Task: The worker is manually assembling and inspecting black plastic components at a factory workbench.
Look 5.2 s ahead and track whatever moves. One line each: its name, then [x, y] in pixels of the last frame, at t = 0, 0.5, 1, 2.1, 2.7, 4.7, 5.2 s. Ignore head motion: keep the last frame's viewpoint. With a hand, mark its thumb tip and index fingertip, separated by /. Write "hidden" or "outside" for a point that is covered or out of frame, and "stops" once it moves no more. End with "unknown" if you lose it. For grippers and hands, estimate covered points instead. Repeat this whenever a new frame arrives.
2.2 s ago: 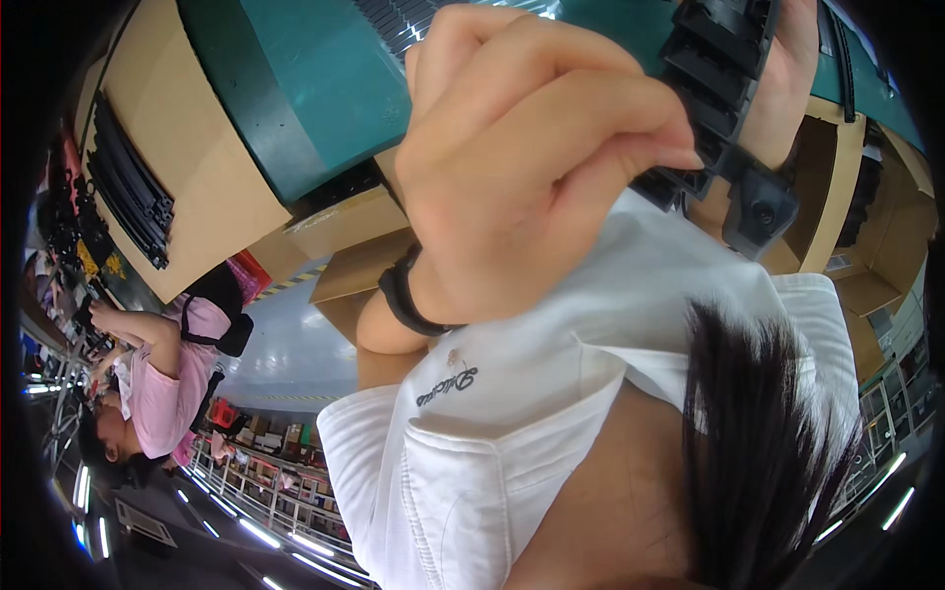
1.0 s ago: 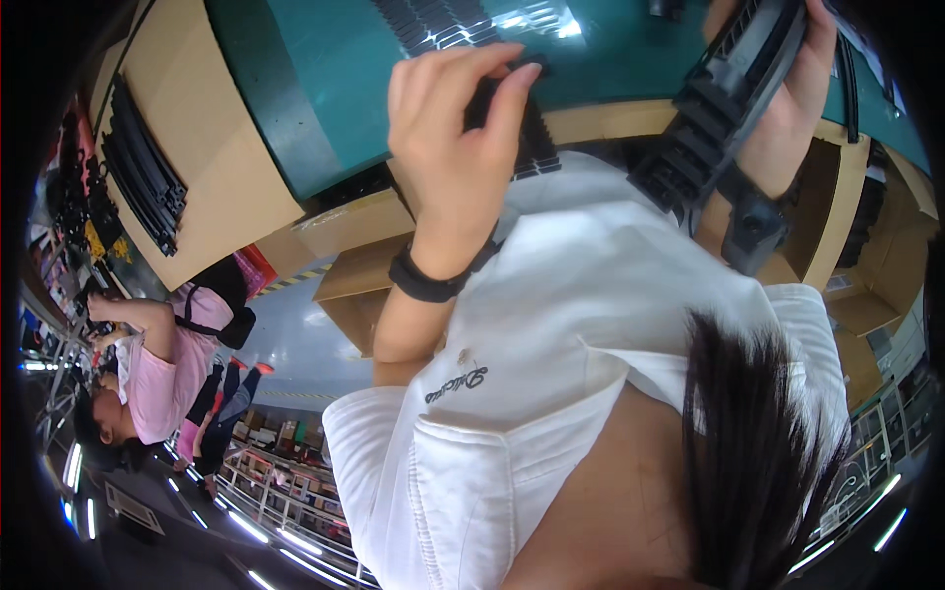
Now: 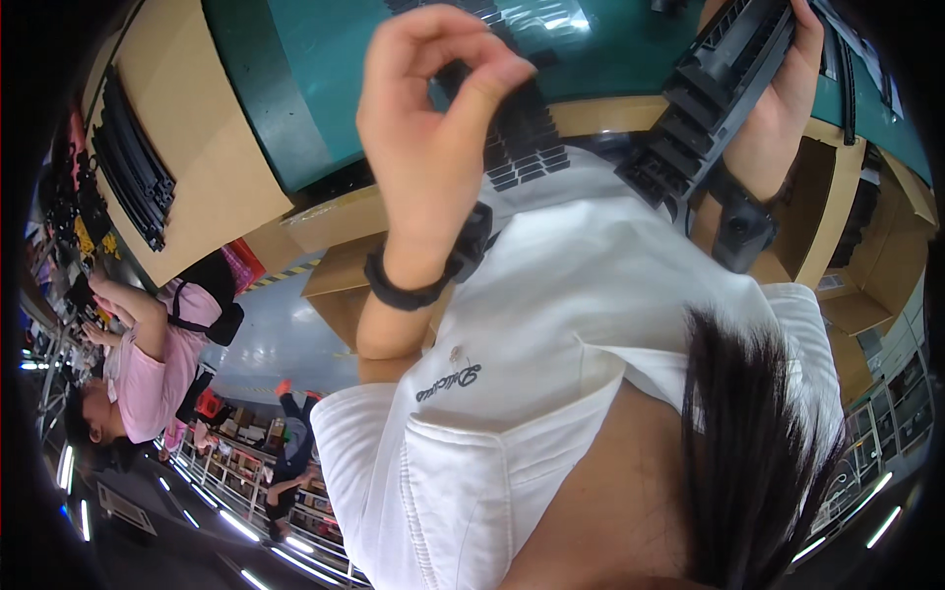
bundle of black plastic slats: [719, 81] [732, 88] [734, 91] [773, 108] [720, 48] [708, 70] [717, 70]
left hand: [483, 58]/[442, 23] [568, 146]/[564, 130] [631, 173]/[634, 155] [686, 239]/[705, 138] [570, 64]/[546, 22] [551, 147]/[569, 119] [594, 180]/[602, 140]

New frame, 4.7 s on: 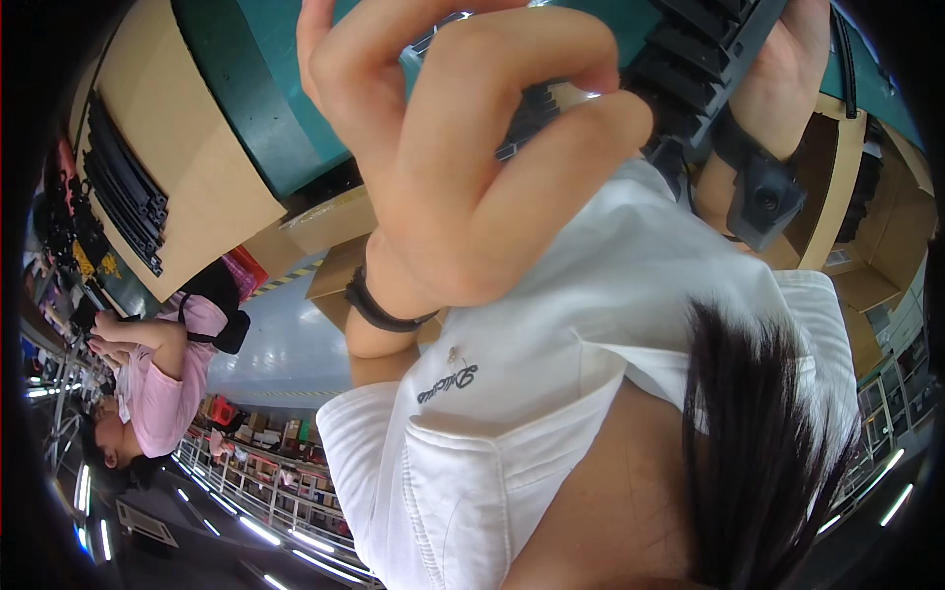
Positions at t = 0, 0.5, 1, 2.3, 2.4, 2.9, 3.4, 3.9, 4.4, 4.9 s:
bundle of black plastic slats: [709, 44] [717, 44] [723, 44] [110, 176] [108, 179] hidden hidden hidden hidden hidden
left hand: [547, 134]/[563, 103] [594, 166]/[601, 124] [578, 166]/outside [131, 187]/[113, 217] [127, 190]/[112, 221] [111, 107]/[78, 127] outside outside unknown

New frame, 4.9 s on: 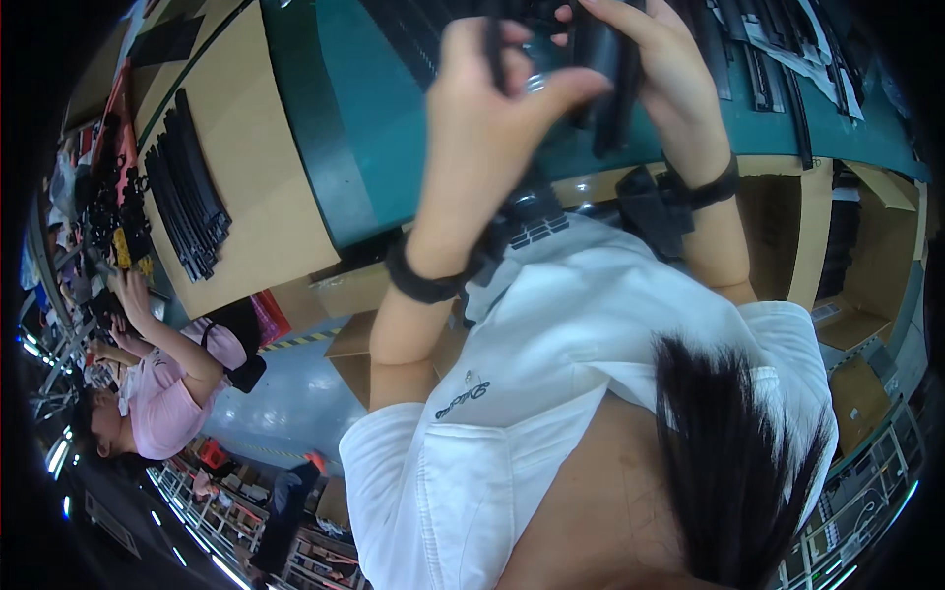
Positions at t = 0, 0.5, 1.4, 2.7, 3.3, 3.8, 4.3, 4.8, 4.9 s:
bundle of black plastic slats: [607, 52] [563, 74] [555, 77] [549, 85] [497, 70] [497, 109] [524, 90] [531, 91] [538, 91]
left hand: [562, 46]/[524, 31] [563, 79]/[552, 57] [595, 115]/[585, 92] [466, 138]/[562, 117] [528, 135]/[480, 103] [485, 120]/[524, 116] [525, 115]/[477, 98] [509, 115]/[461, 80] [513, 123]/[476, 79]
right hand: outside [554, 2]/[539, 4] outside outside [495, 40]/[492, 40] [522, 43]/[501, 54] [536, 43]/[536, 35] stops

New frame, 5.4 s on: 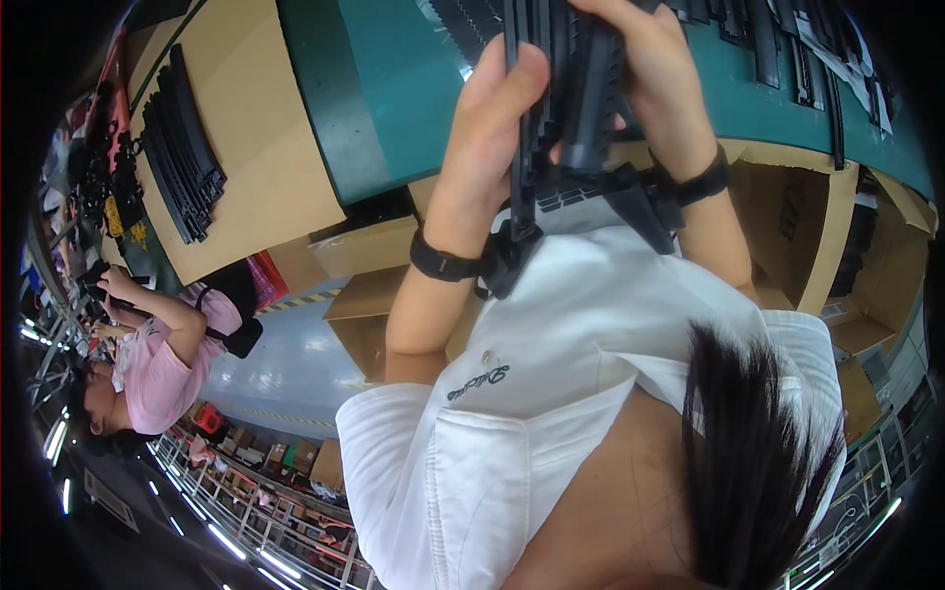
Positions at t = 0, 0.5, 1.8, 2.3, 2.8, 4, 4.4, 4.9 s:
bundle of black plastic slats: [561, 59] [543, 67] [498, 93] [516, 85] [544, 108] [711, 99] [743, 99] [730, 106]
left hand: [539, 46]/[558, 41] [522, 81]/[559, 70] [465, 95]/[522, 97] [538, 134]/[553, 97] [607, 131]/[596, 100] [689, 132]/[733, 170] [588, 109]/[579, 96] [584, 117]/[580, 110]
right hand: outside outside [551, 8]/[522, 8] outside [506, 13]/outside [784, 48]/outside [795, 51]/[749, 12] [772, 19]/outside

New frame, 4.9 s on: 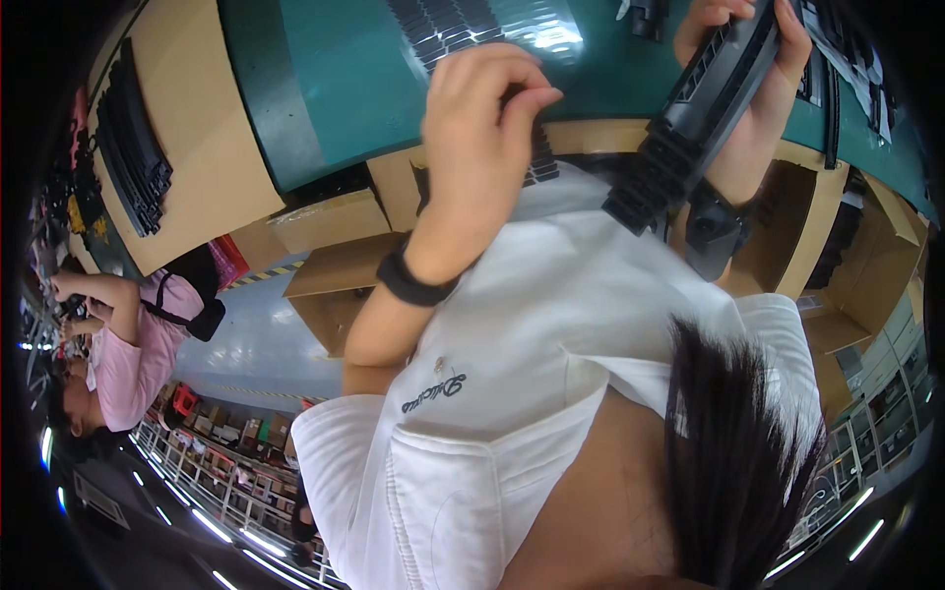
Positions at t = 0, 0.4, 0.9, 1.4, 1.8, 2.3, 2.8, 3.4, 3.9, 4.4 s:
bundle of black plastic slats: [716, 91] [703, 105] [706, 113] [701, 115] [691, 109] [700, 70] [691, 65] [725, 69] [748, 68] [747, 75]
left hand: [541, 91]/[535, 84] [557, 127]/[555, 115] [588, 148]/[573, 126] [584, 159]/[600, 141] [609, 163]/[628, 91] [464, 21]/[461, 9] [462, 15]/outside [484, 20]/[485, 7] [633, 68]/[638, 86] [641, 75]/[638, 90]
right hand: [781, 5]/outside outside outside outside outside outside outside [809, 4]/outside unknown

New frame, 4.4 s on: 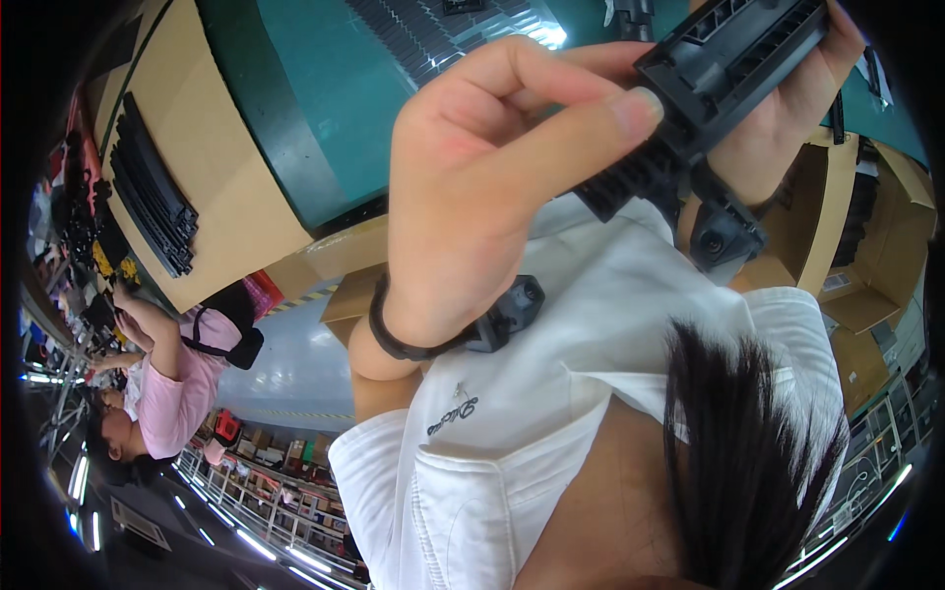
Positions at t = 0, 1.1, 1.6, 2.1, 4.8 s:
bundle of black plastic slats: [731, 71] [742, 86] [740, 83] [736, 86] [775, 93]
left hand: [617, 102]/[618, 117] [693, 148]/[617, 72] [723, 129]/[613, 71] [598, 72]/[604, 79] [647, 129]/[671, 136]

